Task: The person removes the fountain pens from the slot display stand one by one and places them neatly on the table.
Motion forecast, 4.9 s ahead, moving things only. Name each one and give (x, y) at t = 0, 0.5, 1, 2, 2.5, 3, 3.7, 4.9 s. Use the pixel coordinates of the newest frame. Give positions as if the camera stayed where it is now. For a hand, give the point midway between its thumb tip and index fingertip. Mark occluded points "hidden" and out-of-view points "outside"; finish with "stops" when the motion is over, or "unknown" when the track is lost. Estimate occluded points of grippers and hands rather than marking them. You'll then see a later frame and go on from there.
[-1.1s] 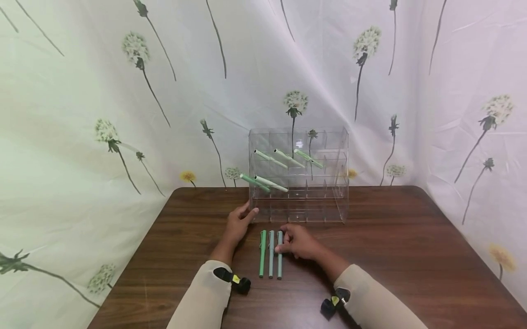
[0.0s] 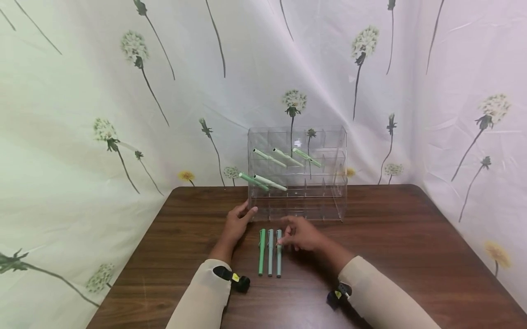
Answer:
right hand: (268, 230) (267, 224) (263, 214) (263, 190) (259, 180) (258, 181) (253, 181) (255, 173)

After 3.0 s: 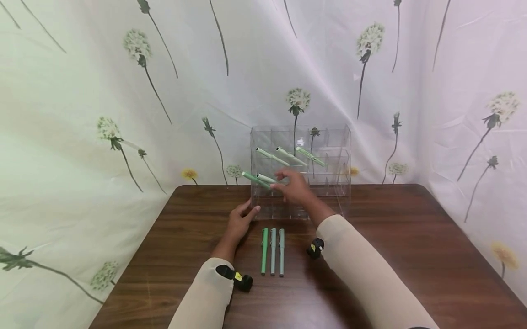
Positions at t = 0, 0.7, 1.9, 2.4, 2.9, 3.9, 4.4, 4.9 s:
pale white fountain pen: (273, 181) (272, 180) (274, 174) (274, 168) (277, 160) (280, 189) (284, 205) (282, 217)
right hand: (261, 180) (255, 180) (258, 172) (257, 165) (260, 159) (266, 182) (269, 183) (267, 198)

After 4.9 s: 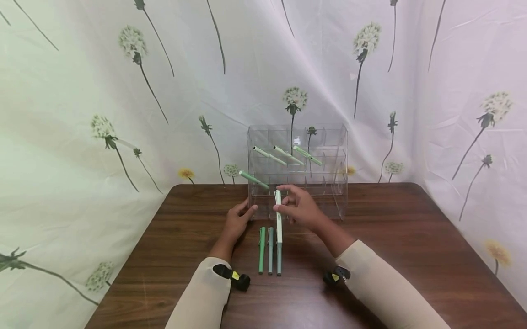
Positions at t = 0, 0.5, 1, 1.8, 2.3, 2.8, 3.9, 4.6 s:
pale white fountain pen: (279, 217) (282, 226) (288, 235) (291, 244) (288, 247) stops
right hand: (265, 198) (269, 209) (276, 219) (278, 228) (276, 231) stops

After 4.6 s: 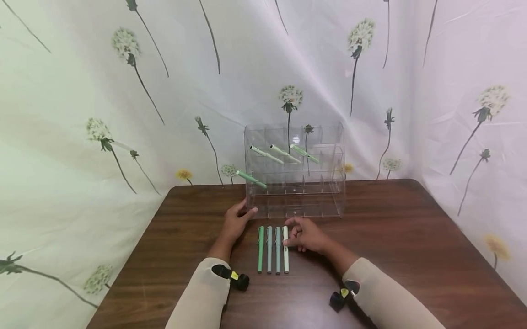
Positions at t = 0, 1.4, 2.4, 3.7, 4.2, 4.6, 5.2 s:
right hand: (273, 233) (279, 222) (263, 199) (244, 179) (240, 177) stops

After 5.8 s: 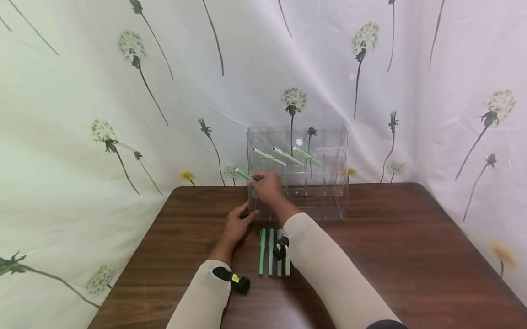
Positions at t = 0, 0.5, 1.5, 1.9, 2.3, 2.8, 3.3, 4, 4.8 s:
mint green fountain pen: (250, 178) (251, 171) (256, 165) (261, 179) (266, 194) (270, 206) (278, 221) (291, 236) (296, 246)
right hand: (238, 180) (237, 171) (244, 164) (251, 169) (258, 176) (259, 187) (262, 201) (274, 220) (280, 230)

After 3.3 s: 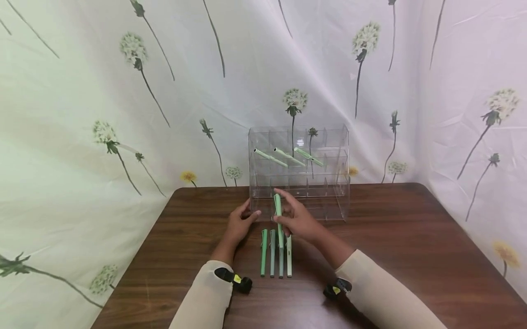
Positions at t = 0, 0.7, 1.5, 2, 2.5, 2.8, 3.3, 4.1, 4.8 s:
mint green fountain pen: (279, 221) (293, 237) (297, 247) (298, 249) stops
right hand: (263, 202) (275, 220) (281, 231) (282, 234) stops

